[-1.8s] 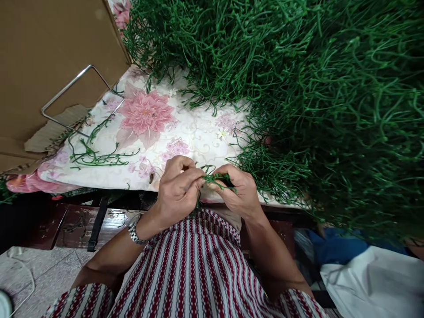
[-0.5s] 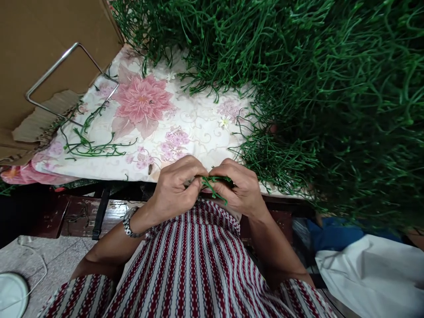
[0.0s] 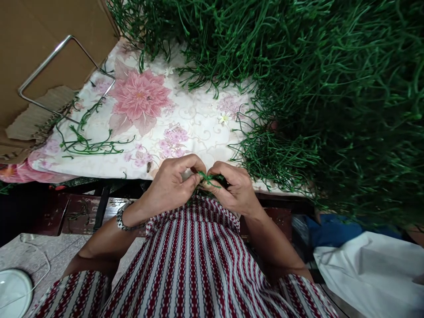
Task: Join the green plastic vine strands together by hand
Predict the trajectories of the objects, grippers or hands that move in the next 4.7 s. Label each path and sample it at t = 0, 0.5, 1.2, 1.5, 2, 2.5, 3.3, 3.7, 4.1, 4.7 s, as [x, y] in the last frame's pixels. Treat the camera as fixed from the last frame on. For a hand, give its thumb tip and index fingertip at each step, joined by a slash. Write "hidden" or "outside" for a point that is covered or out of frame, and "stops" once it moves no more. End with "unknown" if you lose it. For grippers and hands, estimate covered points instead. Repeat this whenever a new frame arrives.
green plastic vine strands: [203, 179] [199, 189] [196, 216] [196, 183] [197, 183] [199, 188] [186, 217] [185, 218] [192, 184] [190, 179]
small green plastic sprig bunch: [218, 180] [217, 180] [211, 210] [216, 169] [214, 175] [214, 177] [214, 202] [217, 203] [234, 165] [212, 179]
left hand: [197, 175]/[202, 179] [202, 182]/[200, 185] [191, 202]/[187, 212] [204, 175]/[202, 176] [202, 175]/[203, 177] [204, 182]/[203, 187] [197, 212]/[192, 222] [193, 214]/[192, 226] [205, 174]/[205, 180] [203, 163]/[204, 169]
right hand: [205, 182]/[210, 182] [207, 184]/[211, 184] [213, 210]/[217, 213] [212, 170]/[210, 171] [205, 178]/[204, 178] [208, 180]/[210, 181] [209, 210]/[210, 217] [217, 211]/[219, 218] [222, 170]/[215, 173] [203, 181]/[201, 183]

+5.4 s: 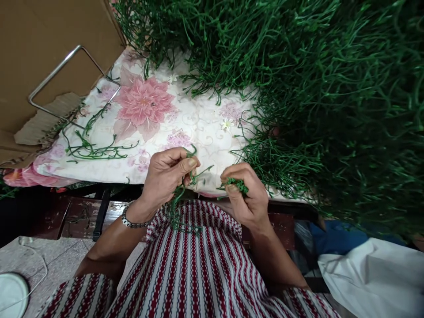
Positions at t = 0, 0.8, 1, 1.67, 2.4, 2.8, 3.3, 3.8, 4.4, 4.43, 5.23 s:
green plastic vine strands: [182, 187] [199, 176] [193, 175] [187, 184] [203, 180] [202, 180] [205, 168] [203, 176] [200, 186] stops
small green plastic sprig bunch: [237, 185] [213, 182] [210, 185] [231, 190] [233, 184] [230, 184] [228, 187] [225, 185] [221, 188] [220, 187] [226, 188]
left hand: [200, 158]/[195, 166] [210, 165]/[212, 163] [204, 156]/[203, 161] [195, 143]/[193, 150] [211, 181]/[215, 177] [209, 179]/[211, 175] [207, 168]/[206, 167] [208, 177]/[211, 175] [207, 188]/[213, 183] [207, 187]/[212, 184] [214, 188]/[209, 194]
right hand: [229, 182]/[226, 183] [200, 182]/[200, 179] [201, 186]/[202, 187] [217, 191]/[215, 190] [221, 187]/[222, 171] [219, 186]/[219, 177] [214, 185]/[216, 184] [209, 184]/[213, 184] [205, 190]/[214, 194] [205, 190]/[213, 193] [228, 188]/[219, 190]

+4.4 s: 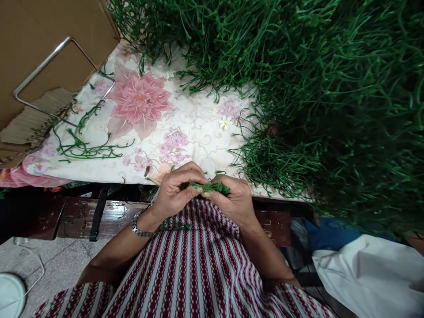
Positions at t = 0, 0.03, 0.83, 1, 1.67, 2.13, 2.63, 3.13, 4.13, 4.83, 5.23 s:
green plastic vine strands: [197, 186] [197, 186] [199, 184] [200, 186] [202, 175] [189, 184] [172, 178] [154, 179] [192, 153] [194, 172] [186, 194]
small green plastic sprig bunch: [218, 188] [218, 188] [223, 189] [224, 192] [250, 176] [282, 179] hidden hidden hidden hidden hidden
left hand: [204, 189]/[210, 184] [204, 188]/[209, 185] [211, 189]/[206, 195] [210, 192]/[208, 198] [215, 180]/[210, 184] [209, 171]/[214, 168] [188, 145]/[198, 145] [179, 112]/[191, 126] [194, 162]/[199, 162] [199, 180]/[192, 189] [184, 197]/[182, 204]
right hand: [202, 190]/[211, 194] [202, 190]/[210, 194] [225, 189]/[216, 191] [226, 192]/[218, 195] [229, 187]/[226, 162] [271, 170]/[270, 167] [309, 151]/[317, 132] [271, 174]/[263, 157] [213, 137]/[213, 138] [201, 183]/[195, 179] [219, 196]/[218, 204]

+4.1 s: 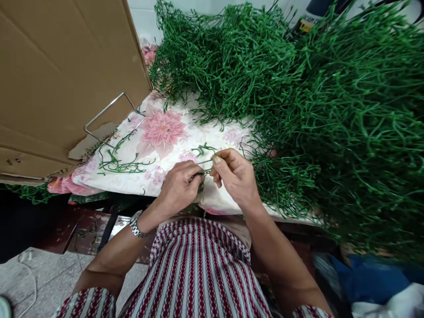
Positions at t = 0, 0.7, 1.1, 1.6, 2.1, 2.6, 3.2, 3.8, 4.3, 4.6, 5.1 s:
green plastic vine strands: [201, 170] [202, 185] [196, 203] [198, 187] [193, 194] [186, 200] [204, 197] [204, 211] [185, 196] [191, 185] [194, 192]
small green plastic sprig bunch: hidden hidden hidden [212, 189] [209, 202] [212, 214] [211, 208] [215, 220] [232, 193] [211, 187] [209, 196]
left hand: [202, 178]/[206, 178] [207, 191]/[201, 199] [195, 204]/[193, 211] [203, 187]/[205, 188] [201, 194]/[202, 199] [198, 203]/[200, 211] [207, 212]/[195, 215] [205, 222]/[198, 231] [194, 186]/[197, 192] [201, 178]/[204, 182] [198, 176]/[198, 182]
right hand: [217, 158]/[217, 159] [208, 194]/[203, 190] [223, 205]/[222, 213] [202, 198]/[203, 194] [201, 206]/[216, 213] [206, 218]/[207, 226] [207, 209]/[206, 211] [211, 228]/[214, 234] [226, 195]/[220, 200] [201, 194]/[204, 191] [201, 198]/[205, 204]

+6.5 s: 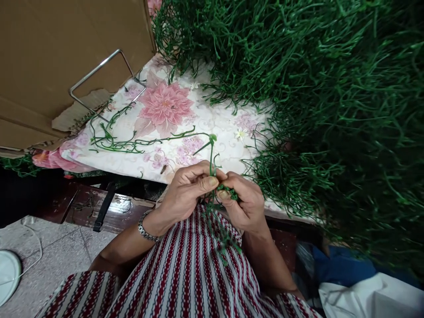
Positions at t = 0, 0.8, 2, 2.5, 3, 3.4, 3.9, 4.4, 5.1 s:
green plastic vine strands: [211, 177] [199, 186] [184, 189] [190, 178] [196, 175] [198, 178] [204, 197] [194, 184] [212, 177]
small green plastic sprig bunch: [228, 192] [218, 197] [214, 221] [232, 183] [217, 186] [216, 187] [217, 206] [237, 188] [219, 185]
left hand: [219, 177]/[223, 172] [209, 171]/[203, 186] [196, 165]/[187, 184] [191, 160]/[194, 174] [197, 168]/[202, 166] [205, 181]/[199, 186] [209, 202]/[200, 208] [202, 183]/[195, 186] [205, 183]/[210, 185]
right hand: [218, 191]/[220, 197] [208, 198]/[203, 198] [212, 214]/[214, 221] [223, 185]/[217, 184] [207, 186]/[205, 182] [215, 185]/[209, 183] [209, 207]/[210, 212] [231, 187]/[228, 188] [205, 190]/[207, 181]

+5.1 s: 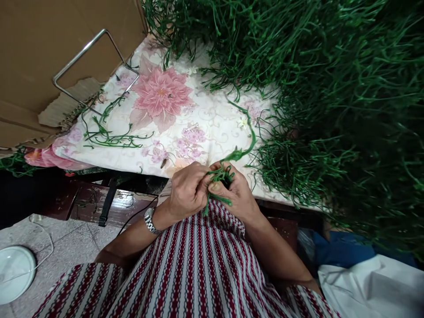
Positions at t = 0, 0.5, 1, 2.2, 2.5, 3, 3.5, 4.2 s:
green plastic vine strands: [215, 170] [226, 179] [227, 183] [177, 150] [182, 148] [180, 146] [184, 145] [178, 133]
small green plastic sprig bunch: [224, 178] [228, 188] [225, 187] [253, 177] [220, 185] [215, 183] [217, 181] [222, 179]
left hand: [208, 177]/[214, 178] [208, 180]/[213, 181] [206, 182]/[212, 184] [187, 156]/[185, 164] [192, 152]/[188, 161] [200, 156]/[199, 163] [206, 158]/[206, 169] [200, 149]/[196, 163]
right hand: [209, 185]/[210, 175] [210, 194]/[209, 188] [209, 194]/[210, 188] [233, 173]/[228, 181] [211, 180]/[204, 174] [193, 191]/[204, 179] [197, 183]/[209, 180] [206, 177]/[207, 176]

